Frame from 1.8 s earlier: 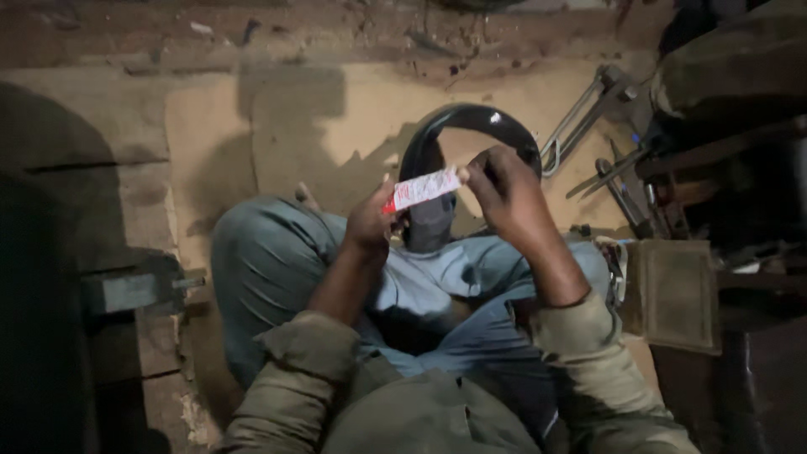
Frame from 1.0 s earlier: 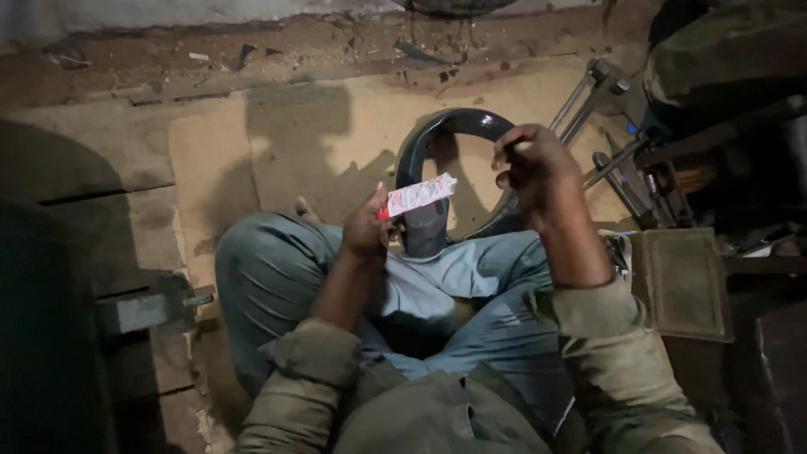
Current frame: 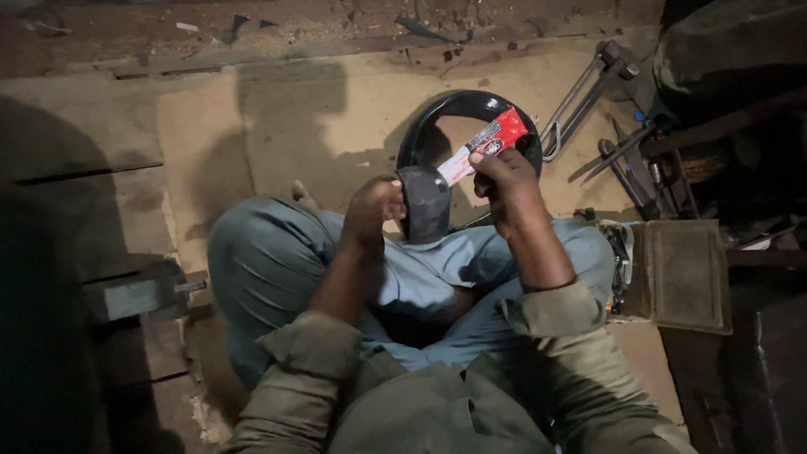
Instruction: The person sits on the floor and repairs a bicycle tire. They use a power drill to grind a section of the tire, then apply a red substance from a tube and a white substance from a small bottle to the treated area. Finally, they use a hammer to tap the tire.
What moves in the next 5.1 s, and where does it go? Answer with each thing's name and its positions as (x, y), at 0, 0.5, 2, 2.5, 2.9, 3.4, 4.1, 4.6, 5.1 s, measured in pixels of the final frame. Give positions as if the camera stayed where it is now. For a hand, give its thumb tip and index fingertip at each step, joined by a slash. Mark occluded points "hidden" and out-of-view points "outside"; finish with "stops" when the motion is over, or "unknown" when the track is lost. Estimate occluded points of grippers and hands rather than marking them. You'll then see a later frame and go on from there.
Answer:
red and white glue tube: (483, 145) (472, 147) (463, 152) (487, 149) (477, 149) (476, 194) (408, 215) stops
black rubber inner tube: (425, 202) (424, 201) (427, 205) (429, 202) (428, 204) (437, 197) (434, 193) (424, 183) (420, 175)
left hand: (392, 185)/(400, 185) (391, 182)/(401, 183) (391, 188)/(402, 186) (389, 188)/(400, 186) (391, 192)/(399, 191) (447, 235)/(422, 177) (426, 224)/(404, 169) stops
right hand: (477, 158)/(476, 159) (463, 161)/(469, 151) (460, 166)/(463, 160) (477, 164)/(477, 156) (472, 165)/(471, 160) (497, 195)/(473, 205) (491, 224)/(479, 223) (469, 192)/(452, 182) (425, 217)/(418, 203)

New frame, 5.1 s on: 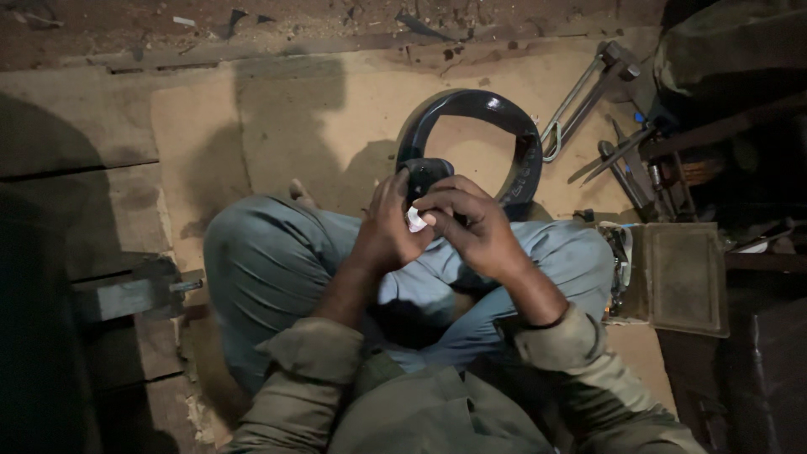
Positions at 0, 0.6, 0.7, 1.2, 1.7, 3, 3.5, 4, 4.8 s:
red and white glue tube: (416, 219) (418, 223) (419, 222) (418, 224) (415, 229) (510, 170) (499, 182) (487, 185) (479, 183)
black rubber inner tube: (426, 179) (427, 180) (427, 180) (425, 180) (428, 177) (440, 205) (446, 210) stops
left hand: (429, 222)/(406, 168) (431, 228)/(404, 171) (431, 229)/(403, 171) (431, 229)/(404, 172) (427, 230)/(403, 177) (418, 190)/(423, 184) (429, 195)/(438, 190) (424, 196)/(433, 192) (422, 199)/(426, 200)
right hand: (429, 221)/(422, 206) (444, 230)/(432, 217) (441, 226)/(435, 212) (428, 223)/(433, 194) (419, 222)/(421, 191) (482, 185)/(487, 173) (472, 194)/(479, 183) (469, 194)/(477, 185) (464, 195)/(473, 182)

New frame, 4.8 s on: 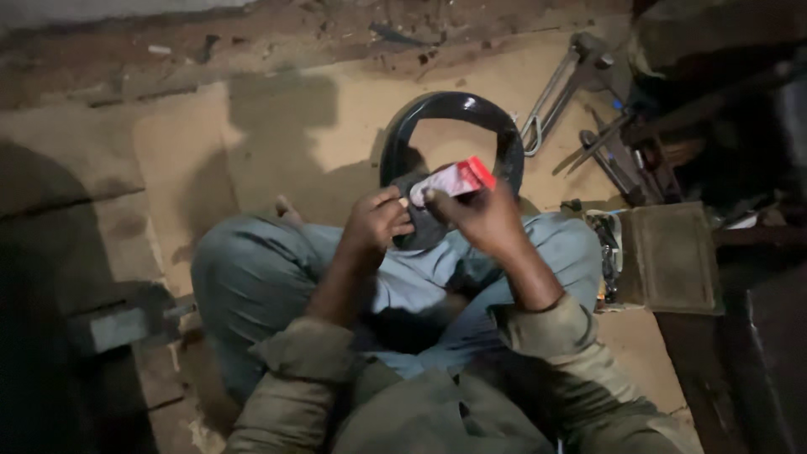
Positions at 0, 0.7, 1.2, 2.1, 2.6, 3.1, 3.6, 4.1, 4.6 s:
red and white glue tube: (453, 182) (467, 179) (465, 184) (456, 187) (471, 170) (482, 183) (500, 183) (688, 216) (625, 241)
left hand: (402, 201)/(406, 202) (401, 200)/(409, 199) (394, 199)/(403, 197) (396, 200)/(401, 195) (392, 204)/(400, 198) (396, 206)/(402, 202) (397, 201)/(391, 199) (397, 193)/(413, 182) (393, 194)/(412, 183)
right hand: (438, 194)/(446, 181) (440, 191)/(449, 178) (439, 197)/(446, 186) (438, 198)/(442, 182) (443, 190)/(447, 181) (451, 197)/(460, 188) (481, 192)/(483, 189) (659, 232)/(674, 231) (619, 287)/(628, 288)

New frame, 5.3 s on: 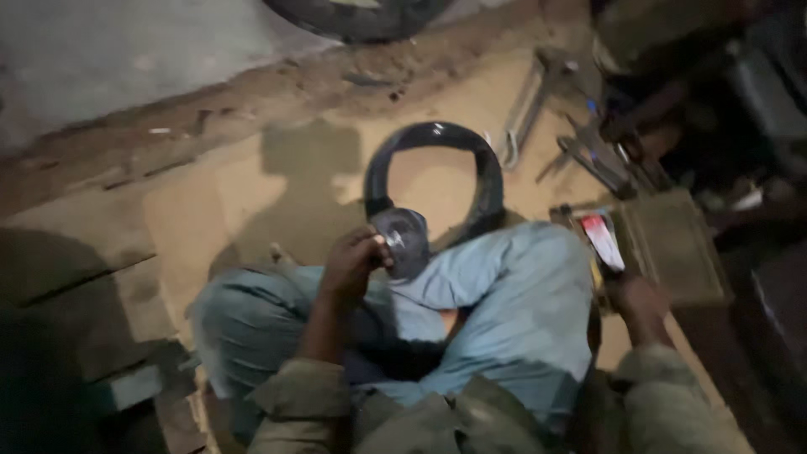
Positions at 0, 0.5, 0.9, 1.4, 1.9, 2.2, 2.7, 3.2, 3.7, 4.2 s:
black rubber inner tube: (401, 242) (390, 250) (381, 240) (386, 225) (383, 220) (384, 221) (387, 221) (385, 220) (383, 219) (375, 221)
left hand: (377, 239)/(383, 241) (380, 256)/(382, 253) (384, 262)/(385, 236) (401, 257)/(379, 214) (402, 257)/(388, 212) (402, 258)/(387, 213) (402, 260)/(388, 213) (399, 257)/(385, 216) (401, 257)/(378, 209) (388, 258)/(375, 214)
right hand: (602, 288)/(621, 279) (534, 225)/(533, 220) (421, 245)/(418, 242) (426, 244)/(421, 240) (420, 246)/(414, 242) (419, 248)/(414, 244) (419, 249)/(413, 243) (414, 248)/(412, 250) (412, 254)/(415, 256) (547, 158)/(548, 148)

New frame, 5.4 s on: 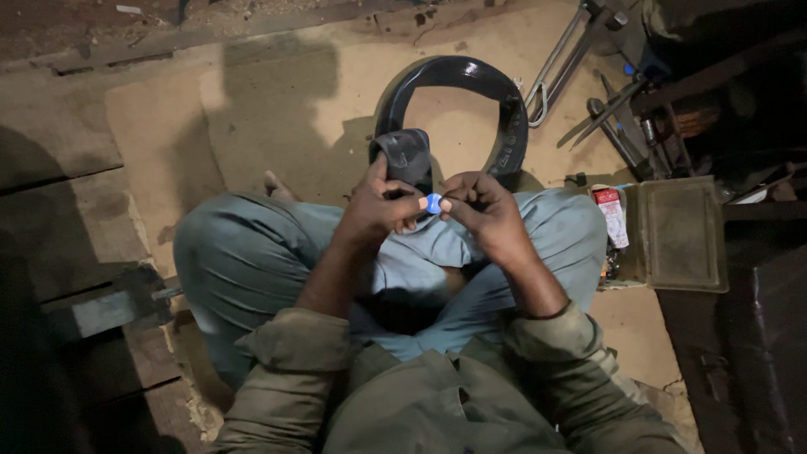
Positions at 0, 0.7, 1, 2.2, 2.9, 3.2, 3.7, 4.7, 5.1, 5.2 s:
black rubber inner tube: (406, 160) (405, 159) (403, 159) (400, 177) (395, 178) (395, 178) (380, 180) (413, 191) stops
small round patch with blue backing: (432, 203) (430, 201) (432, 200) (458, 172) (441, 138) (434, 138) (411, 149) (442, 140) stops
left hand: (424, 201)/(407, 152) (422, 198)/(406, 154) (422, 198)/(402, 154) (375, 198)/(378, 161) (326, 124)/(253, 100) (318, 133)/(332, 142) (349, 155)/(359, 175) (395, 167)/(410, 165) (396, 178)/(409, 174) (396, 177)/(410, 174)
right hand: (448, 201)/(447, 189) (442, 198)/(436, 199) (444, 196)/(440, 194) (469, 171)/(464, 165) (453, 140)/(447, 132) (446, 139)/(440, 132) (422, 144)/(418, 138) (450, 146)/(453, 144) stops

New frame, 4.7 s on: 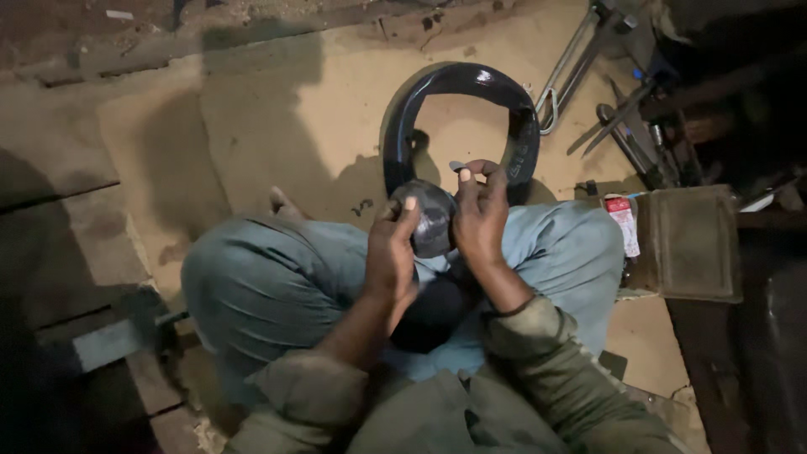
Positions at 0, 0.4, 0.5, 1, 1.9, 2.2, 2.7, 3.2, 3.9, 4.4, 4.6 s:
small round patch with blue backing: (458, 166) (459, 171) (457, 170) (451, 165) (463, 232) (458, 232) (441, 232) (439, 231) (432, 230) stops
left hand: (411, 199)/(426, 195) (410, 205)/(423, 200) (410, 204)/(423, 200) (407, 202)/(421, 198) (414, 208)/(431, 205) (414, 208)/(432, 205) (413, 208)/(432, 206) (415, 209)/(434, 208) (431, 232)/(433, 210) (425, 225)/(429, 218) (426, 223)/(431, 215)
right hand: (465, 173)/(469, 170) (466, 178)/(469, 174) (466, 176)/(469, 173) (459, 171)/(463, 166) (480, 236)/(473, 225) (472, 235)/(469, 230) (456, 236)/(455, 231) (453, 233)/(452, 230) (446, 235)/(444, 235) stops

